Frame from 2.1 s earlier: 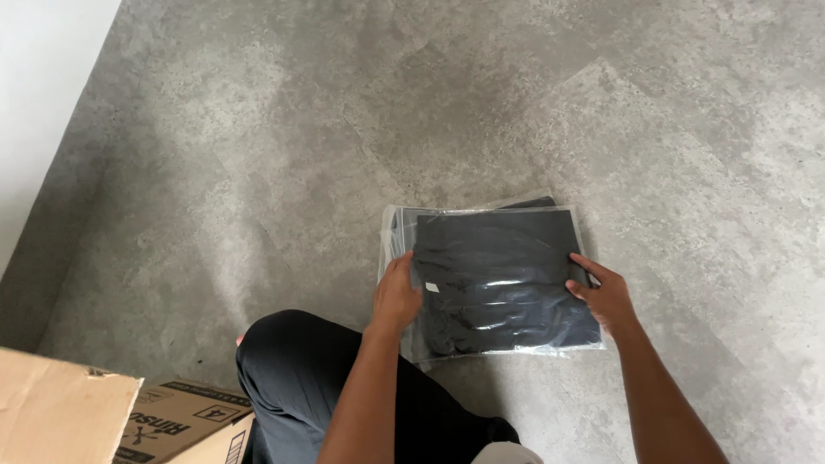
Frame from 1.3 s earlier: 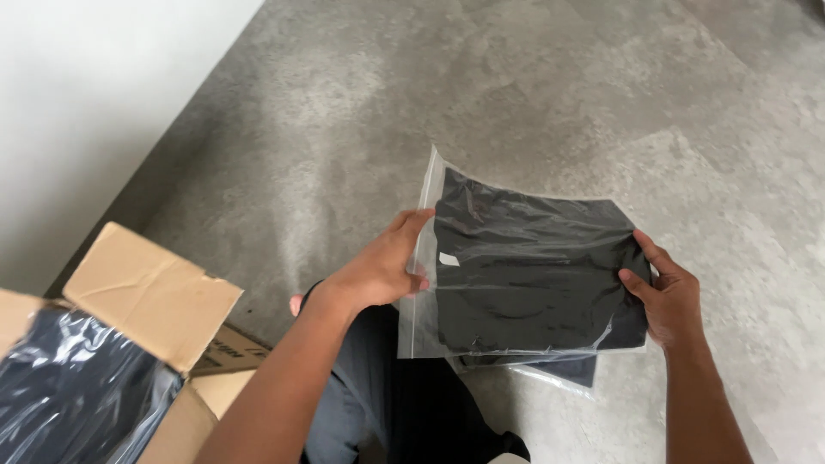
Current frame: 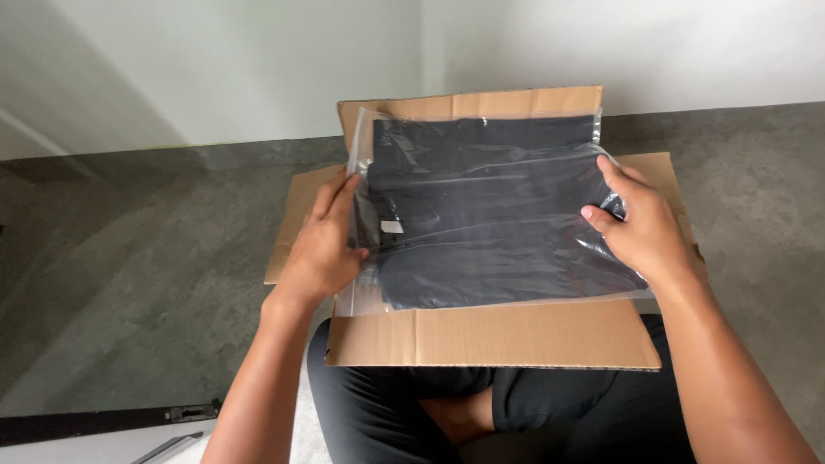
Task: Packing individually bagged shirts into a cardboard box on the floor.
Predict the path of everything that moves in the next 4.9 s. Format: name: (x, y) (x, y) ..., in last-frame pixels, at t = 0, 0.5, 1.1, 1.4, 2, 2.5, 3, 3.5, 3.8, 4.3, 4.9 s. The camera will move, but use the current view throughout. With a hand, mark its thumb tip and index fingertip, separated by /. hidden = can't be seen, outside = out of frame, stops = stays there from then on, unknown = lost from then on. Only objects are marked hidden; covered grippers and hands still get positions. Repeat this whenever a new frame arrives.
black shirt in clear zip bag: (487, 210) (469, 206) (470, 205) (469, 204) (463, 228) (468, 220) (457, 213) (439, 187) stops
left hand: (356, 255)/(355, 179) (363, 251)/(354, 209) (393, 245)/(407, 188) (448, 251)/(446, 193) (442, 273)/(422, 203) (422, 226)/(420, 161) (385, 243)/(408, 172) (563, 240)/(569, 214) (805, 452)/(822, 429) outside/(688, 433) (721, 445)/(722, 448)
right hand: (592, 215)/(602, 165) (557, 217)/(556, 181) (529, 241)/(520, 178) (512, 265)/(495, 195) (497, 268)/(490, 222) (512, 238)/(511, 170) (510, 250)/(503, 177) (637, 231)/(644, 202) outside outside outside

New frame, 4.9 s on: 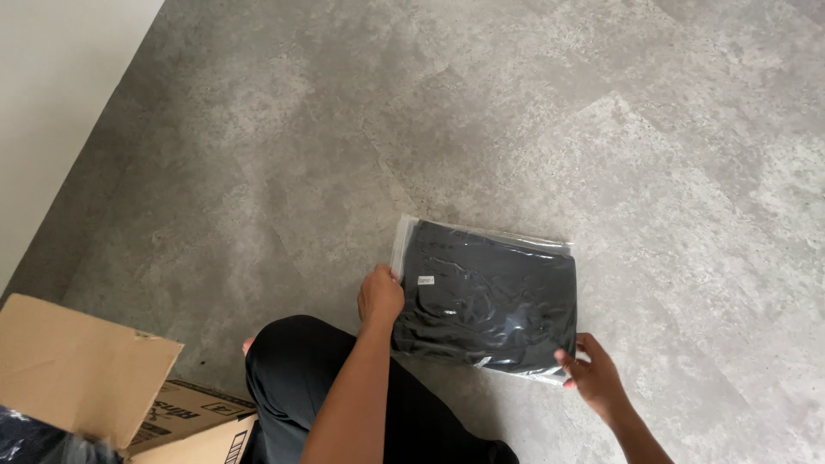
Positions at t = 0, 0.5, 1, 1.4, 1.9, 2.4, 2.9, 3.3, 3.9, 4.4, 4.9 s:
left hand: (389, 284)/(393, 282) (389, 295)/(390, 255) (420, 321)/(403, 264) (407, 338)/(428, 277) (418, 344)/(429, 279) (401, 300)/(376, 269) (391, 292)/(381, 274) (383, 291)/(380, 277) (389, 287)/(384, 281) (387, 288)/(385, 271) (392, 291)/(384, 266)
right hand: (558, 352)/(562, 344) (555, 352)/(585, 326) (539, 336)/(564, 292) (499, 314)/(512, 281) (525, 290)/(543, 261) (442, 306)/(443, 272) (454, 266)/(465, 235) (488, 264)/(511, 234) (569, 298)/(589, 293) (571, 307)/(571, 306) (564, 314)/(572, 292)

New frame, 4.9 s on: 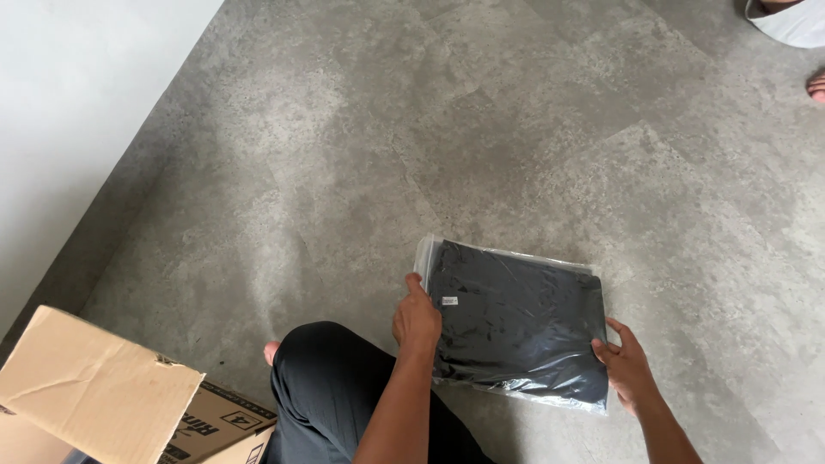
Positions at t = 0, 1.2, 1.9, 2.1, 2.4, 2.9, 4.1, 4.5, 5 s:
black shirt in clear zip bag: (518, 324) (536, 325) (508, 307) (430, 304) (225, 383) outside outside outside outside
left hand: (424, 306)/(417, 280) (442, 325)/(457, 293) (393, 323)/(400, 268) (277, 369)/(288, 289) outside outside outside outside outside
right hand: (596, 344)/(603, 322) (611, 341)/(612, 315) (607, 301)/(600, 266) (547, 280)/(537, 239) (360, 287)/(333, 240) outside (61, 463)/(54, 456) outside/(82, 454) outside

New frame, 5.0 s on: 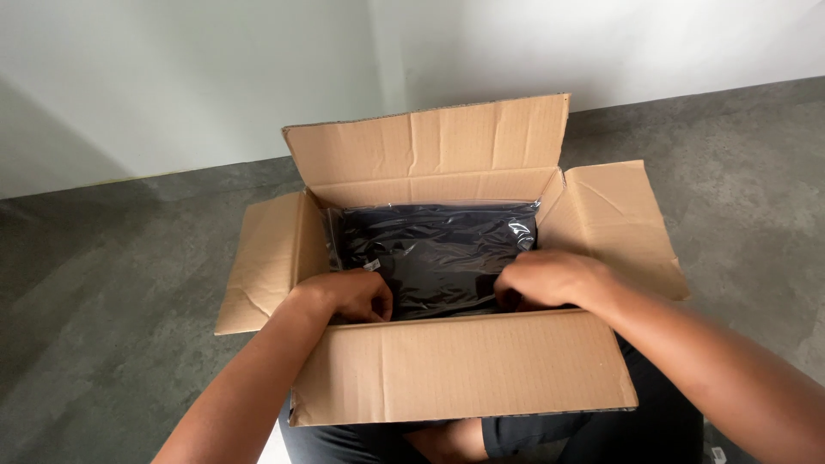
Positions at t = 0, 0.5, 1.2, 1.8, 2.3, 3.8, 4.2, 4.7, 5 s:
left hand: (384, 327)/(382, 325) (375, 324)/(375, 326) (374, 275)/(391, 248) (379, 294)/(404, 267) (395, 288)/(420, 269) outside outside outside outside
right hand: (516, 293)/(526, 300) (534, 295)/(515, 313) (502, 273)/(479, 233) (515, 284)/(500, 255) (551, 278)/(541, 276) outside outside outside outside

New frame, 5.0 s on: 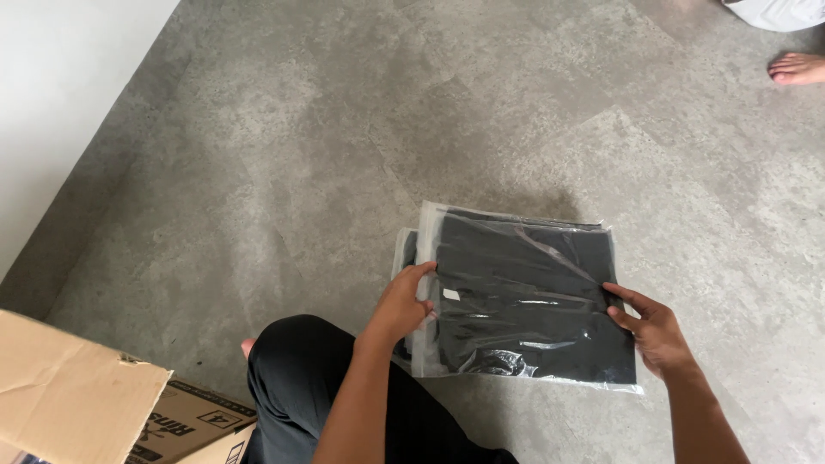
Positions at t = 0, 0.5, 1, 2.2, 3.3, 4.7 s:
black shirt in clear zip bag: (530, 300) (523, 304) (393, 315) outside outside outside
left hand: (422, 308)/(434, 268) (415, 311)/(424, 265) (252, 368)/(261, 277) outside outside outside
right hand: (609, 311)/(606, 289) (612, 307)/(614, 278) (539, 272)/(535, 230) outside (67, 456)/(73, 445) outside

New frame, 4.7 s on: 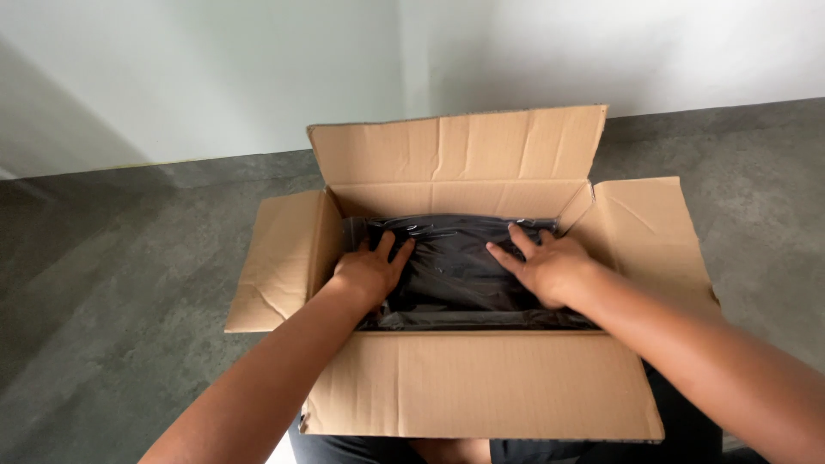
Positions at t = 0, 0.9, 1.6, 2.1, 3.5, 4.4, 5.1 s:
left hand: (364, 287)/(409, 241) (396, 277)/(383, 278) (421, 281)/(427, 275) outside outside outside outside
right hand: (550, 292)/(499, 251) (532, 279)/(533, 279) (632, 274)/(622, 266) outside outside outside outside

